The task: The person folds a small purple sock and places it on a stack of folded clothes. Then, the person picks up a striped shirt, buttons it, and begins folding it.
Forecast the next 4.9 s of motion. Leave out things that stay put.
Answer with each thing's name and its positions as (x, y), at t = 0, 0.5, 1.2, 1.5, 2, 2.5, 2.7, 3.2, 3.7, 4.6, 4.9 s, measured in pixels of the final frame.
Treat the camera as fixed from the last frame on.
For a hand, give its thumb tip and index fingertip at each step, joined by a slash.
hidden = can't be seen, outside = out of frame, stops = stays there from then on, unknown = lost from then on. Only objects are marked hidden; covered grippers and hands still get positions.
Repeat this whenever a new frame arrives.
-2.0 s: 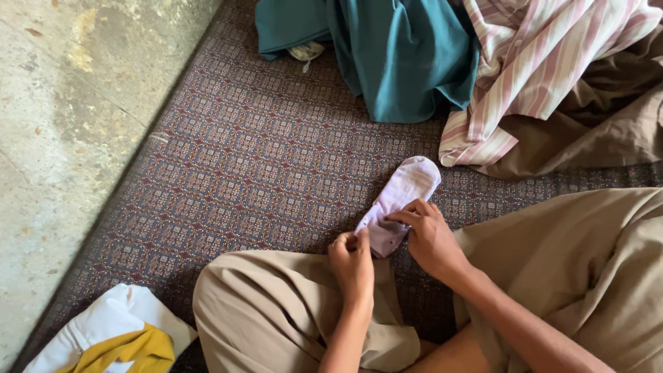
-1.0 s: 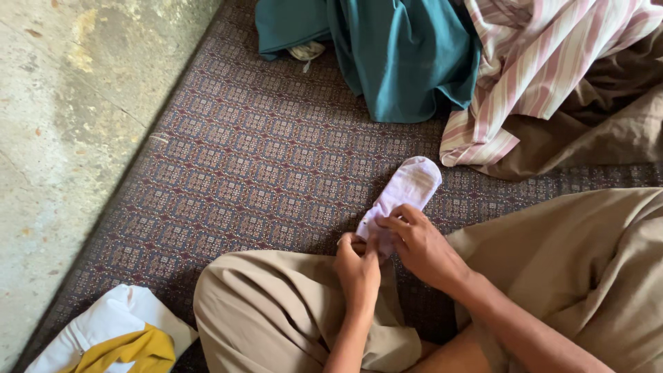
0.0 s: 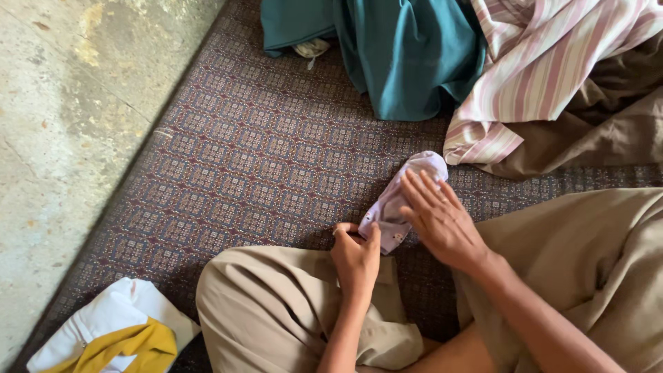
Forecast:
left hand: (374, 228)/(358, 231) (372, 225)/(359, 229) (369, 219)/(358, 219) (365, 216)/(357, 220) (361, 218)/(359, 225) (364, 220)/(359, 222) (361, 219)/(359, 222) (358, 216)/(361, 224) (368, 217)/(359, 219) (369, 220)/(357, 222) (364, 222)/(364, 219)
right hand: (405, 213)/(407, 175) (403, 224)/(405, 186) (388, 245)/(393, 234) (386, 252)/(387, 236) (388, 244)/(389, 234) (388, 241)/(385, 229) (387, 245)/(383, 235) (390, 243)/(384, 231) (385, 242)/(388, 226) (383, 255)/(382, 238) (382, 242)/(386, 232)

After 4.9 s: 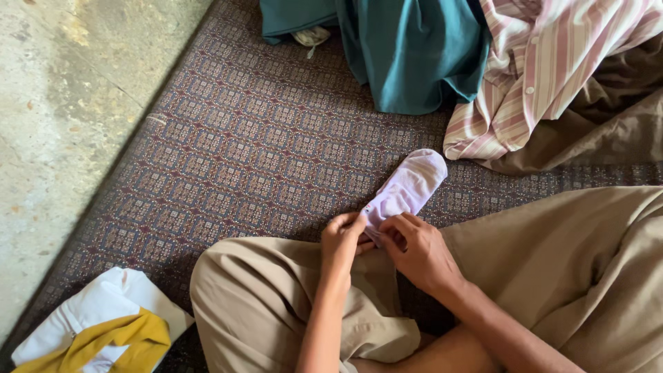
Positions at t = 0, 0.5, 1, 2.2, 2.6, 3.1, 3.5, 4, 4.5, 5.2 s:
small purple sock: (404, 194) (405, 194) (406, 193) (405, 188) (390, 200) (386, 200) (390, 200) (385, 200) (390, 204) (384, 204)
left hand: (363, 219)/(362, 216) (366, 230)/(364, 220) (372, 226)/(367, 226) (364, 215)/(362, 225) (348, 216)/(347, 221) (342, 212)/(339, 220) (343, 211)/(339, 220) (334, 211)/(331, 212) (347, 212)/(336, 196) (405, 218)/(390, 193)
right hand: (381, 239)/(386, 229) (373, 247)/(385, 229) (386, 230)/(394, 222) (379, 226)/(376, 189) (396, 204)/(413, 164) (391, 207)/(408, 168) (459, 180)/(458, 162) (428, 183)/(430, 175) (434, 186)/(437, 184) (429, 188)/(435, 185)

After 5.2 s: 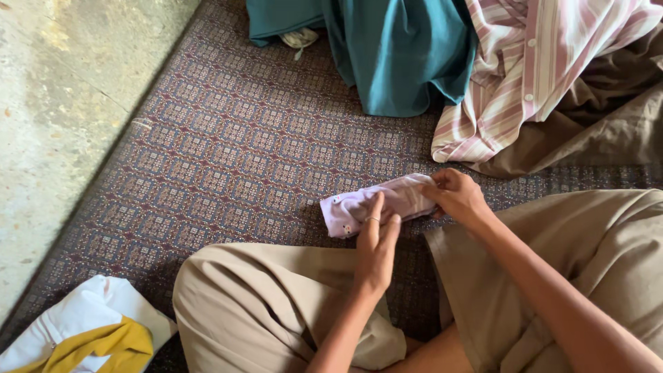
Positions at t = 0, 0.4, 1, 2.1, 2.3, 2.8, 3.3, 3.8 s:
small purple sock: (377, 203) (389, 198) (357, 206) (368, 197) (366, 203) (361, 207) (380, 206) (398, 204)
left hand: (397, 218)/(382, 192) (384, 200)/(378, 181) (363, 198)/(381, 185) (367, 200)/(363, 197) (346, 201)/(343, 197) (333, 209)/(326, 210) (355, 210)/(345, 205) (364, 212)/(358, 206)
right hand: (423, 188)/(428, 184) (423, 188)/(430, 183) (392, 197)/(393, 184) (385, 220)/(369, 197) (403, 214)/(382, 184) (391, 208)/(389, 196) (380, 203)/(384, 199) (405, 196)/(394, 195)

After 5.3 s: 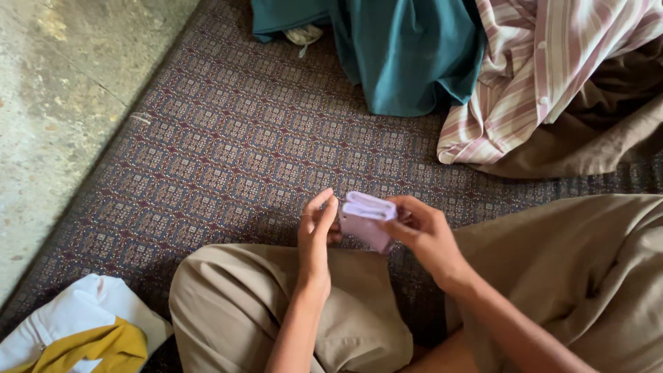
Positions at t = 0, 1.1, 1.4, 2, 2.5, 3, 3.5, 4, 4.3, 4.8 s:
small purple sock: (367, 221) (353, 217) (278, 207) (107, 227) (80, 241) outside outside outside outside outside
left hand: (332, 200)/(331, 191) (338, 211)/(320, 192) (269, 196)/(258, 172) (106, 226)/(91, 213) (79, 242)/(54, 219) outside outside outside outside outside
right hand: (382, 224)/(379, 209) (369, 220)/(371, 184) (300, 207)/(301, 175) (146, 212)/(140, 187) (136, 225)/(134, 200) outside outside outside outside outside

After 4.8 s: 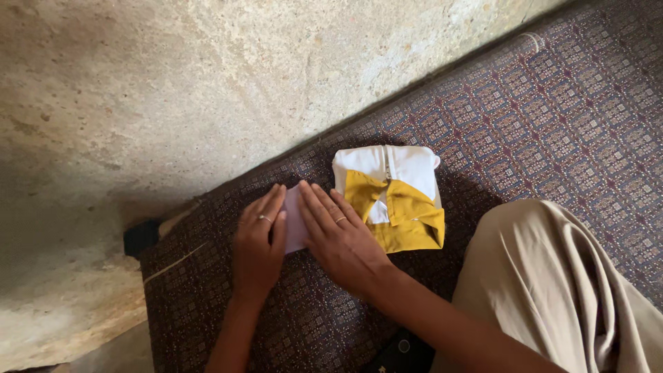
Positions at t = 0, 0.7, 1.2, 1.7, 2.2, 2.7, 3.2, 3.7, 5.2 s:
small purple sock: (294, 220) (289, 212) (301, 206) (310, 214) stops
folded white top with yellow collar: (390, 198) (390, 198) (390, 198) (390, 198) (391, 199) (394, 200) (394, 198) (399, 189) (432, 183)
left hand: (280, 214)/(280, 190) (286, 221)/(284, 197) (292, 221)/(275, 200) (353, 209)/(349, 181) (389, 206)/(384, 169) (400, 168)/(384, 176) (400, 169)/(380, 164) (395, 167)/(375, 161) outside
right hand: (314, 242)/(304, 201) (299, 239)/(298, 195) (331, 245)/(304, 211) (481, 149)/(474, 149) (438, 197)/(434, 183) (428, 186)/(427, 191) (409, 186)/(433, 170) (425, 168)/(446, 155) outside

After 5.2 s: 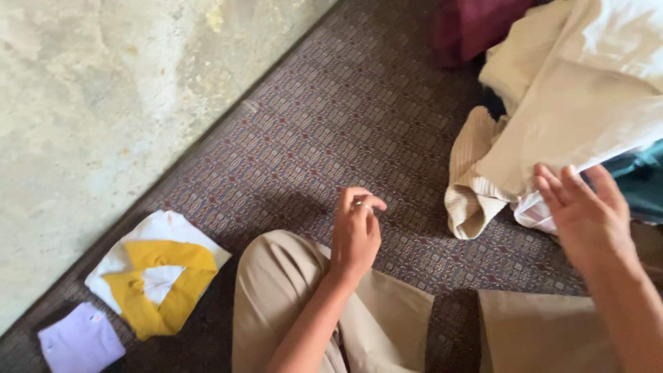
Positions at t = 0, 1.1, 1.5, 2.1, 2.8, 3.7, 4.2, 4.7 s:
pink and white striped shirt: (535, 212) (535, 212) (535, 212) (535, 212) (535, 212) (572, 58) (490, 105) (468, 136)
white trousers: (580, 104) (472, 71) (480, 85) (454, 70) (441, 29) outside stops
cream ribbed sweater: (471, 176) (471, 176) (471, 176) (520, 108) (439, 100) outside stops
teal garment: (634, 181) (634, 181) (634, 181) outside outside outside outside outside
left hand: (371, 212)/(381, 205) (294, 123)/(289, 107) (399, 177)/(381, 123) (447, 104)/(466, 67) (357, 90)/(356, 86) outside (285, 127)/(278, 125) (296, 87)/(289, 65)
right hand: (569, 176)/(574, 168) outside/(659, 182) (646, 160)/outside (645, 145)/outside (608, 142)/outside outside outside (649, 156)/outside

